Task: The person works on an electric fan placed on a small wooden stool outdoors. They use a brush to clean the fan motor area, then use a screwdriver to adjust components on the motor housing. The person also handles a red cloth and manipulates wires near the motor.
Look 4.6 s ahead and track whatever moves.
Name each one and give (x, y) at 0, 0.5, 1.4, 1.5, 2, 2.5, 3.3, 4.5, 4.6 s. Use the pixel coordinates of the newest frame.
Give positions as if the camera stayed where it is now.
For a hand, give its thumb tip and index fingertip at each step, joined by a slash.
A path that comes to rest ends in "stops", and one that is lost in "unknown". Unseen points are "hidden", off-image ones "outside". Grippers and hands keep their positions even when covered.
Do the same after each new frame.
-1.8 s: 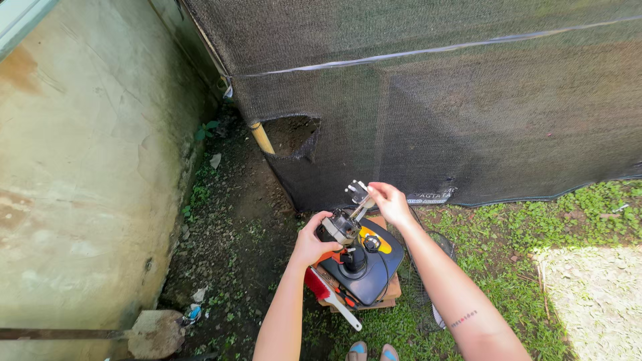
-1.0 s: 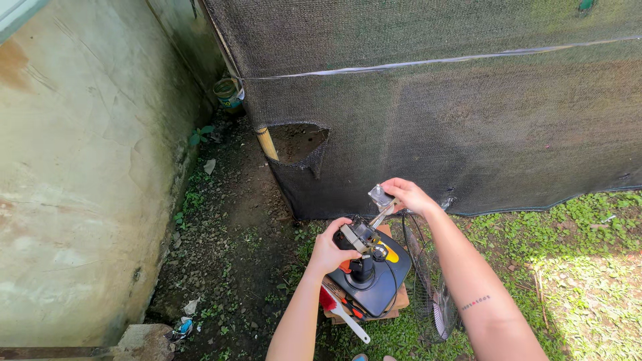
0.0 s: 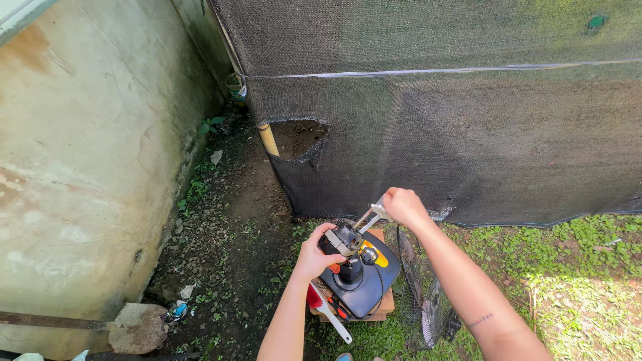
left hand: (345, 261)/(337, 227) (345, 261)/(330, 221) (347, 254)/(328, 229) (348, 254)/(329, 228) (342, 257)/(325, 226) (340, 256)/(324, 225) (342, 255)/(327, 223) (350, 238)/(333, 218) (351, 238)/(333, 218)
right hand: (385, 194)/(386, 197) (359, 208)/(370, 190) (352, 239)/(348, 218) (353, 239)/(349, 219) (349, 239)/(348, 219) (349, 245)/(345, 220) (350, 246)/(348, 219) (386, 224)/(400, 197) (379, 223)/(387, 193)

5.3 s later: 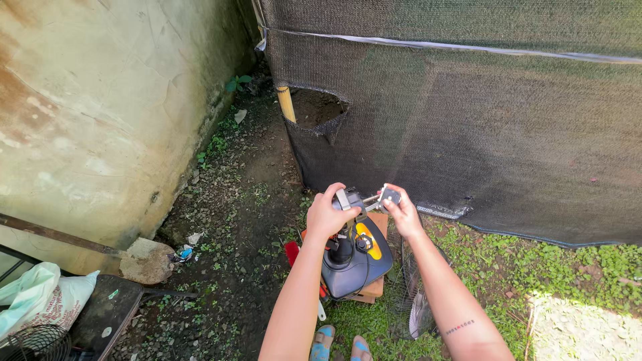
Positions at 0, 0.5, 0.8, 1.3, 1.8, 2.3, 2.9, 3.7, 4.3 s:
white brush with red bristles: (319, 304) (319, 304) (319, 304) (319, 304) (319, 304) (319, 304) (284, 278) (296, 288) (295, 296)
left hand: (359, 212)/(342, 187) (358, 211)/(343, 186) (358, 211)/(342, 187) (317, 188)/(316, 181) (302, 195)/(317, 192) (270, 231)/(272, 229) (296, 266)/(278, 252) (303, 264)/(288, 250) (300, 265)/(282, 251)
right hand: (383, 198)/(383, 183) (365, 227)/(390, 205) (334, 237)/(370, 204) (331, 230)/(362, 201) (326, 238)/(365, 212) (325, 264)/(328, 254) (327, 251)/(353, 235) (338, 241)/(353, 226) (343, 269)/(352, 258)

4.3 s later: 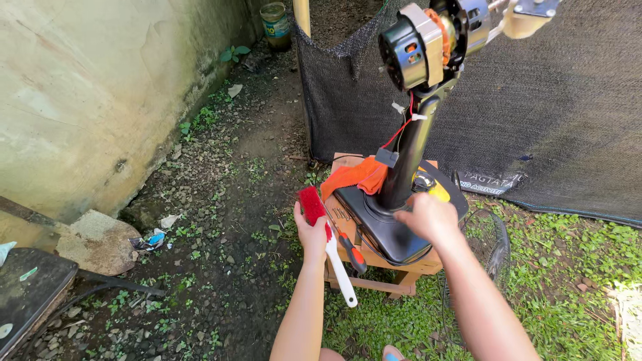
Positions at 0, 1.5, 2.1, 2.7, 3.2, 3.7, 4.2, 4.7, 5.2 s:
white brush with red bristles: (328, 243) (512, 233) (484, 207) (483, 225) (457, 225) (508, 211) (491, 180) (491, 171) (461, 154)
black power cord with plug: (423, 183) hidden hidden (424, 198) (418, 201) (420, 199) (437, 211) (440, 213) (445, 214)
left hand: (324, 215)/(294, 198) (452, 196)/(447, 171) (453, 178)/(452, 156) (433, 231)/(424, 227) (418, 217)/(413, 206) (419, 220)/(413, 208) (433, 239)/(429, 224) (434, 241)/(430, 234) (427, 240)/(427, 233)
right hand: (396, 217)/(407, 202) (525, 274)/(535, 255) (525, 243)/(523, 222) (521, 266)/(520, 243) (494, 258)/(490, 237) (529, 244)/(532, 226) (512, 210)/(513, 190) (510, 191)/(513, 176) (489, 180)/(490, 161)

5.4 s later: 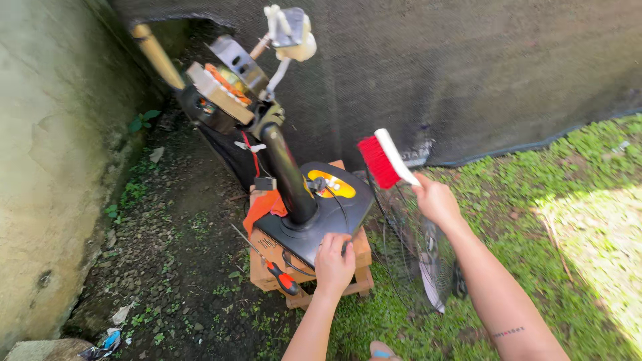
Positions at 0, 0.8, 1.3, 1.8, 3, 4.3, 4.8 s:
white brush with red bristles: (392, 163) (502, 310) (476, 302) (475, 299) (475, 299) hidden hidden
small metal bolt: hidden hidden hidden hidden (264, 240) (267, 191) (283, 116)
left hand: (350, 245)/(349, 239) (442, 291)/(441, 286) (425, 277)/(424, 271) (379, 248)/(378, 241) (266, 239)/(252, 232) (255, 195)/(256, 197) (202, 149)/(216, 147)
right hand: (412, 183)/(411, 169) (498, 286)/(496, 287) (453, 274)/(455, 272) (392, 214)/(389, 202) (271, 242)/(272, 238) (279, 184)/(278, 183) (289, 123)/(287, 114)

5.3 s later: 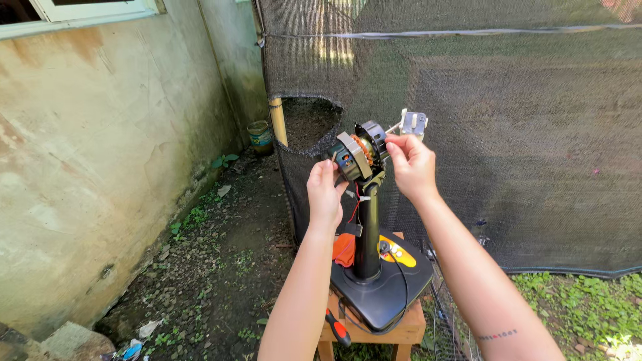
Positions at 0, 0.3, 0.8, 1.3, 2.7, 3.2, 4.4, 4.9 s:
black fan motor head with white gearbox: (359, 152) (359, 150) (362, 149) (362, 147) (361, 143) (359, 144) (361, 146) (359, 130)
left hand: (327, 159)/(336, 163) (332, 158)/(341, 161) (342, 154)/(345, 155) (347, 158)/(346, 158) (354, 155)/(344, 151) (350, 151)/(343, 151) (355, 159)/(350, 154) (378, 155)/(353, 153)

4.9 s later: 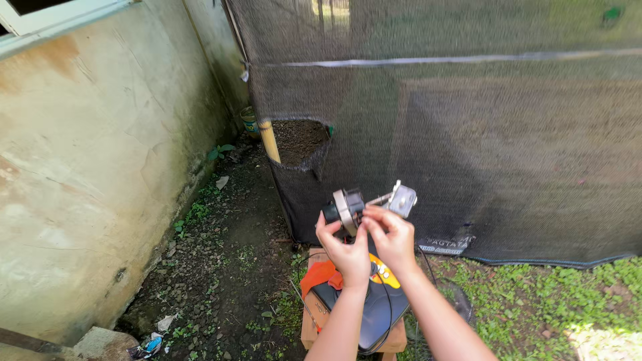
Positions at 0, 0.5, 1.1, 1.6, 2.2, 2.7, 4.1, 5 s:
left hand: (364, 223)/(340, 225) (359, 223)/(342, 229) (360, 229)/(345, 226) (361, 244)/(347, 230) (360, 247)/(348, 232) (357, 246)/(347, 231) (354, 241)/(346, 228) (352, 239)/(346, 228)

